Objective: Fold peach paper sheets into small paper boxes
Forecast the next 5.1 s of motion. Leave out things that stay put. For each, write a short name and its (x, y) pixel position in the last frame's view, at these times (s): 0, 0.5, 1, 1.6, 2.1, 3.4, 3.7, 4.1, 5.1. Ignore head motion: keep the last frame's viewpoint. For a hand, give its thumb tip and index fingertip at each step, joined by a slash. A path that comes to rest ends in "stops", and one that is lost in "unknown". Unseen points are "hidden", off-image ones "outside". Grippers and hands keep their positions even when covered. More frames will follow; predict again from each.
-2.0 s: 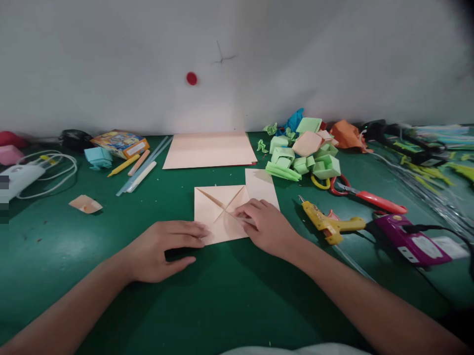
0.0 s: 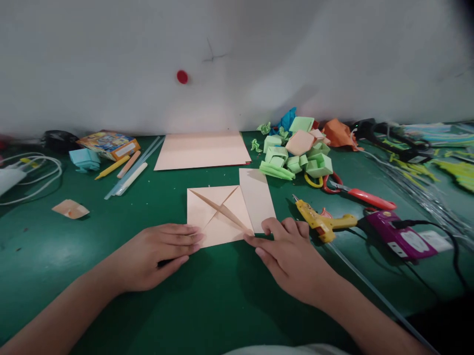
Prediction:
folded peach paper square: (218, 213) (218, 213) (221, 221) (217, 222) (215, 223) (219, 210) (216, 213) stops
left hand: (184, 256)/(207, 246) (184, 256)/(208, 246) (193, 259)/(210, 257) (195, 261)/(210, 254) (195, 262)/(208, 253) (193, 238)/(205, 231) (192, 231)/(199, 225) (193, 218)/(201, 212) (198, 242)/(218, 228)
right hand: (261, 249)/(246, 238) (274, 242)/(261, 247) (237, 243)/(225, 213) (225, 248)/(218, 207) (221, 253)/(213, 214) (244, 224)/(231, 223) (243, 221)/(235, 221) (240, 210)/(232, 208) (246, 233)/(230, 224)

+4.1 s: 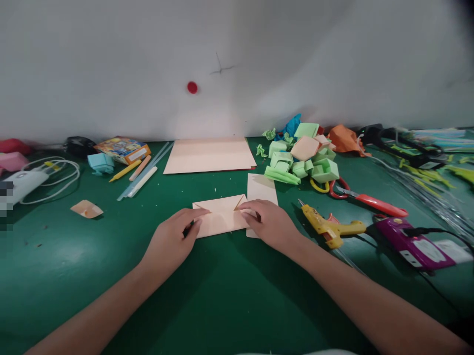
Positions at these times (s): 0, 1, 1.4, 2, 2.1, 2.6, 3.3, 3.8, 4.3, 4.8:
left hand: (201, 219)/(208, 213) (204, 243)/(223, 230) (215, 270)/(228, 232) stops
right hand: (245, 212)/(238, 211) (251, 235)/(236, 226) (248, 243)/(237, 221) (244, 247)/(238, 222) (243, 249)/(238, 222) (241, 255)/(239, 223) (233, 264)/(231, 229) (259, 228)/(248, 223) (271, 217)/(264, 204) (270, 218)/(259, 217)

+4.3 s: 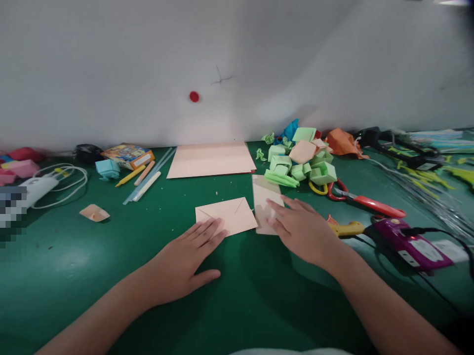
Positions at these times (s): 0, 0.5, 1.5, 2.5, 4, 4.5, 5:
folded peach paper square: (225, 217) (225, 217) (224, 228) (222, 232) (224, 242) (223, 242) (216, 245)
left hand: (217, 272)/(229, 231) (217, 272)/(229, 232) (194, 247)/(202, 251) (212, 221)/(214, 225) (204, 259)/(217, 255) (212, 258)/(218, 242) (216, 282)/(220, 240)
right hand: (270, 219)/(264, 206) (269, 220)/(259, 219) (245, 253)/(232, 250) (245, 250)/(239, 254) (255, 248)/(230, 239) (252, 251)/(231, 242) (238, 259)/(212, 248)

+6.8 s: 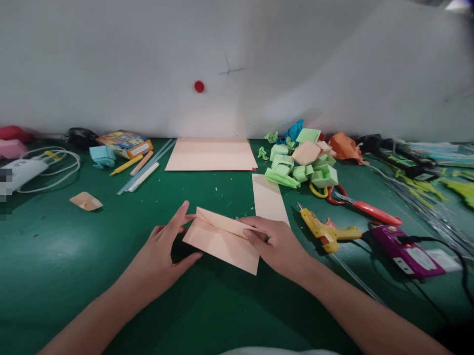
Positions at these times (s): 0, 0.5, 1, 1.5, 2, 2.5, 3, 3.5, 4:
folded peach paper square: (224, 240) (226, 236) (230, 234) (228, 236) (221, 232) (222, 239) (219, 233) (224, 227) (220, 229)
left hand: (196, 247)/(186, 203) (194, 240)/(193, 223) (188, 245)/(187, 247) (181, 244)/(185, 250) (172, 233)/(179, 235) (194, 255)/(207, 252) (227, 284)/(232, 253) (208, 258)/(232, 238) (195, 259)/(228, 242)
right hand: (245, 230)/(233, 225) (248, 227)/(236, 215) (252, 223)/(242, 209) (256, 226)/(237, 217) (253, 231)/(242, 227) (251, 233)/(243, 228) (251, 233)/(243, 229) (254, 234)/(245, 226) (250, 253)/(226, 236)

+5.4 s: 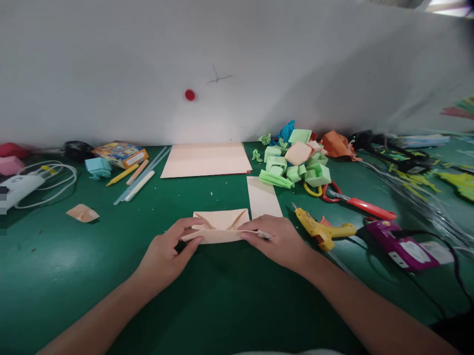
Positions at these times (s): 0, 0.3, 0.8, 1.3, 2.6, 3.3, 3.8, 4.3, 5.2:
folded peach paper square: (221, 228) (220, 229) (219, 229) (221, 227) (218, 230) (216, 230) (218, 230) (219, 230) (219, 238)
left hand: (199, 235)/(200, 223) (200, 237)/(203, 228) (199, 233)/(197, 230) (207, 250)/(223, 242) (195, 262)/(221, 247) (210, 286)/(223, 250) (209, 294)/(219, 252) unknown
right hand: (242, 233)/(235, 233) (243, 231)/(237, 230) (244, 230)/(237, 227) (243, 228)/(235, 228) (243, 247)/(227, 244) (235, 262)/(222, 247) (256, 263)/(240, 242) (242, 241)/(234, 228) (233, 223)/(231, 227)

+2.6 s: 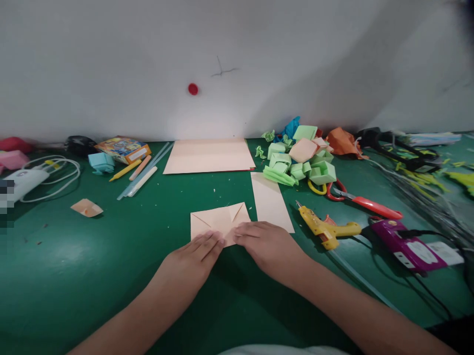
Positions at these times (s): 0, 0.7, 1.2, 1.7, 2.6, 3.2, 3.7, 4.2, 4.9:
folded peach paper square: (221, 226) (220, 226) (221, 226) (222, 227) (223, 234) (222, 235) (223, 235) (216, 233) (228, 235)
left hand: (198, 257)/(224, 243) (213, 281)/(226, 246) (212, 289)/(222, 248) unknown
right hand: (246, 243)/(230, 240) (238, 258)/(225, 244) (259, 260)/(244, 239) (245, 238)/(237, 225) (236, 220)/(234, 224) (237, 247)/(225, 239) (238, 247)/(228, 225) (243, 246)/(235, 220) (252, 235)/(240, 224)

